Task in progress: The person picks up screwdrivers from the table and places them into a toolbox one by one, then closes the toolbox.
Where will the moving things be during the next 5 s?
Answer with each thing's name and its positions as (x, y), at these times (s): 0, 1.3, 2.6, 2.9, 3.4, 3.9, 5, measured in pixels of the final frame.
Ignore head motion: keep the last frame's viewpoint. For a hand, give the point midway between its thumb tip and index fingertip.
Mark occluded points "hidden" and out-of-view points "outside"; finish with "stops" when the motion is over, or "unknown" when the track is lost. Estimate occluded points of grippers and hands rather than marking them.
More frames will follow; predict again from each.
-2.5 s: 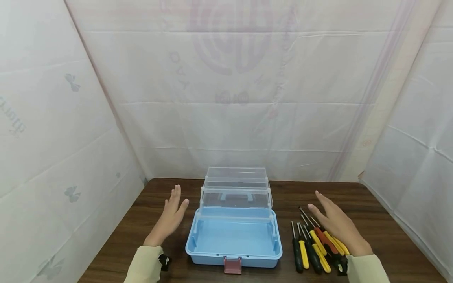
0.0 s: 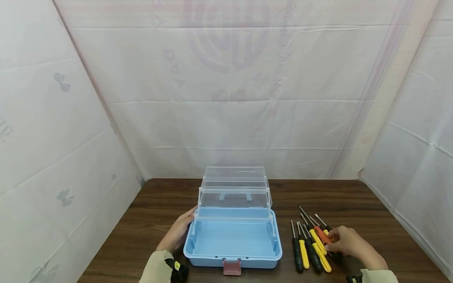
orange and black screwdriver: (320, 233) (320, 231) (318, 223) (317, 221) (314, 216) (306, 211) (271, 214)
right hand: (321, 244) (323, 245) (322, 234) (320, 232) (317, 228) (310, 222) (279, 222)

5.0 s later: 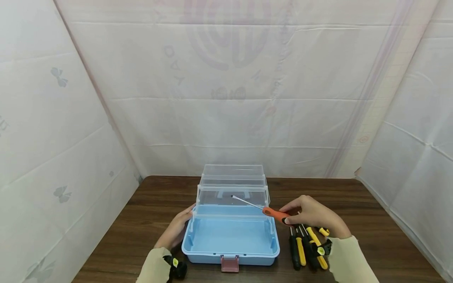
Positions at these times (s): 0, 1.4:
orange and black screwdriver: (269, 211) (242, 235)
right hand: (277, 219) (249, 239)

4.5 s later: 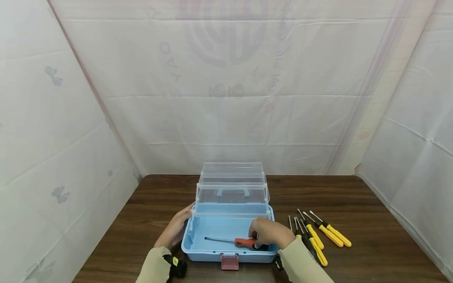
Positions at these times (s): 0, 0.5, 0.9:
right hand: (247, 247) (244, 241) (246, 232)

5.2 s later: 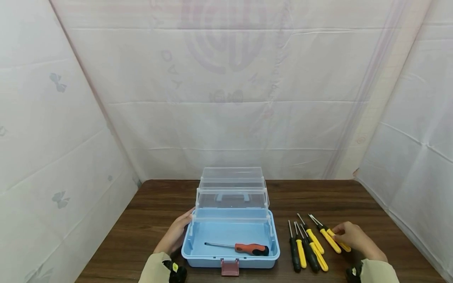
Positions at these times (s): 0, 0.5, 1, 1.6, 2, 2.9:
yellow flathead screwdriver with black collar: (331, 233) (331, 233) (330, 232) (326, 226) (321, 223) (306, 209)
right hand: (328, 238) (328, 238) (327, 236) (322, 230) (317, 226) (302, 213)

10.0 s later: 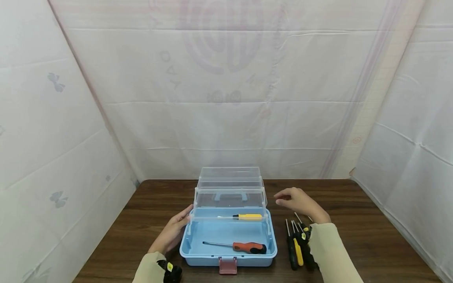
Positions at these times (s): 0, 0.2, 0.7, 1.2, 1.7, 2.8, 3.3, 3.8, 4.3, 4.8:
right hand: (271, 201) (278, 202) (292, 210) (304, 217) (313, 221) (315, 231) (318, 235) stops

